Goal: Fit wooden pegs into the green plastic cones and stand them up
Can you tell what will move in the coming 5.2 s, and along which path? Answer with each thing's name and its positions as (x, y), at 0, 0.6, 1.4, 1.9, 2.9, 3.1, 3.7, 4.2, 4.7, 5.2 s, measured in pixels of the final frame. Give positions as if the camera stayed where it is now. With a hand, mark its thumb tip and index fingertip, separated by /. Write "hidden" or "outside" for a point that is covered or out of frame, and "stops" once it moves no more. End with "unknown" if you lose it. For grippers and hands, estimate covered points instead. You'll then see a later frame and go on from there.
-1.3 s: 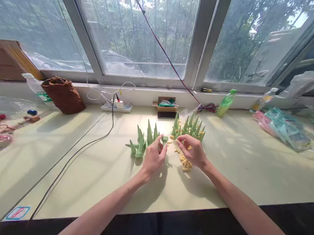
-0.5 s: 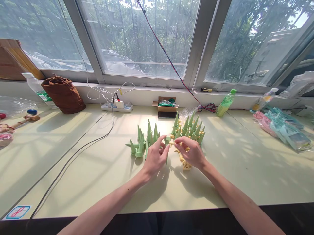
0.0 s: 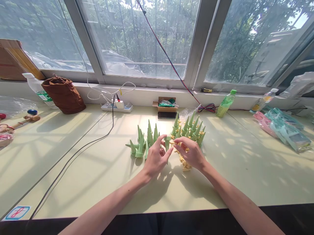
right hand: (176, 146)/(174, 144) (177, 142)/(179, 152) (175, 145)/(175, 147) (176, 144)/(178, 152) (175, 147)/(175, 146) (176, 145)/(178, 151) (175, 146)/(177, 150) (174, 147)/(174, 146) (176, 144)/(181, 153) (175, 146)/(177, 150)

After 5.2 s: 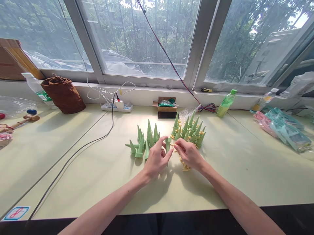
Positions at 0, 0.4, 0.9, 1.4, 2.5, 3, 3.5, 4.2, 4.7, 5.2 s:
green plastic cone: (168, 145) (168, 144) (168, 144) (168, 145) (169, 143) (166, 144) (167, 146) (167, 147) (164, 132) (177, 105)
small wooden peg: (173, 145) (173, 145) (173, 144) (173, 145) (176, 143) (174, 150) (174, 152) (170, 140) (168, 130) (180, 106)
left hand: (172, 149)/(170, 138) (172, 149)/(170, 138) (172, 149)/(170, 138) (172, 149)/(170, 139) (170, 145)/(171, 144) (169, 143)/(169, 146) (170, 144)/(170, 148) (168, 146)/(166, 152) (169, 126)/(163, 133) (181, 99)/(176, 105)
right hand: (175, 146)/(177, 149) (175, 145)/(176, 149) (175, 146)/(176, 149) (175, 146)/(177, 151) (177, 142)/(181, 150) (173, 151)/(174, 152) (174, 153)/(175, 157) (172, 147)/(171, 142) (173, 146)/(172, 154) (171, 147)/(173, 156)

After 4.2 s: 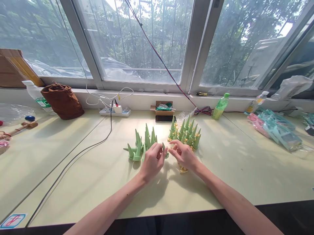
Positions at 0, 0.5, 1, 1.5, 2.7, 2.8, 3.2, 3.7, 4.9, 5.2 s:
green plastic cone: (164, 150) (162, 135) (173, 109) (175, 112) (174, 116) stops
small wooden peg: (168, 143) (165, 134) (177, 110) hidden hidden hidden hidden hidden hidden hidden
green plastic cone: hidden hidden hidden hidden hidden hidden (164, 157) (166, 157) (165, 147) (165, 147)
left hand: (166, 149)/(164, 155) (166, 130)/(160, 137) (177, 104)/(173, 109) (176, 113)/(173, 118) (161, 138)/(162, 139) (161, 140)/(163, 140) (166, 146)/(169, 143) (173, 153)/(171, 152) (167, 141)/(163, 149) (167, 142)/(162, 150)
right hand: (170, 150)/(169, 145) (171, 148)/(170, 157) (168, 150)/(171, 159) (168, 151)/(173, 159) (173, 145)/(175, 154) (173, 145)/(175, 154) (174, 145)/(175, 153) (177, 143)/(177, 147) (174, 153)/(173, 150) (173, 155)/(171, 151)

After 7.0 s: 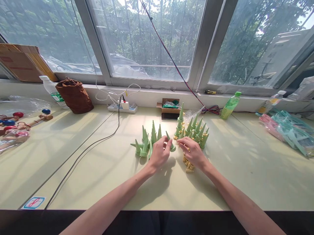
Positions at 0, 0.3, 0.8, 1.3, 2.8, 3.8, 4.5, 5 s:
green plastic cone: (171, 144) (170, 143) (170, 143) (171, 144) (172, 144) (176, 142) (178, 146) (178, 148)
left hand: (174, 140)/(170, 147) (173, 140)/(170, 146) (173, 139)/(170, 146) (174, 140)/(171, 147) (175, 141)/(171, 147) (175, 144)/(176, 141) (178, 146)/(176, 139) (178, 148)/(178, 141)
right hand: (181, 144)/(176, 144) (180, 144)/(176, 141) (179, 144)/(177, 143) (179, 145)/(177, 144) (179, 144)/(177, 145) (183, 140)/(185, 147) (182, 140)/(184, 147) (183, 139)/(187, 149)

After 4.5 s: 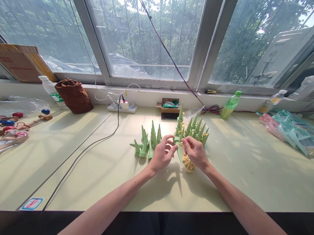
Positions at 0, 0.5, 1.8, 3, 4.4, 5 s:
left hand: (178, 146)/(176, 139) (178, 148)/(178, 141) (179, 152)/(183, 144) (180, 149)/(177, 151) (181, 151)/(176, 155) (175, 141)/(175, 155)

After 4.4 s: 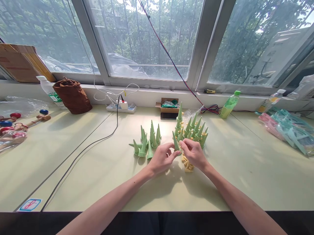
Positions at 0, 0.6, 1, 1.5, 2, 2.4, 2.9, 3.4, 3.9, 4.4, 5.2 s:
left hand: (180, 151)/(175, 155) (174, 141)/(174, 155) (178, 145)/(175, 153) (179, 150)/(178, 147) (174, 141)/(175, 150) (176, 141)/(175, 153) (181, 152)/(182, 148) (172, 141)/(174, 153) (178, 144)/(175, 152) (180, 150)/(179, 146) (172, 138)/(174, 149)
right hand: (180, 141)/(188, 151) (182, 141)/(182, 146) (181, 141)/(182, 147) (181, 141)/(187, 150) (183, 139)/(184, 146) (181, 142)/(183, 148) (182, 142)/(189, 151) (183, 140)/(184, 146) (181, 141)/(183, 147) (181, 141)/(186, 151) (183, 139)/(184, 146)

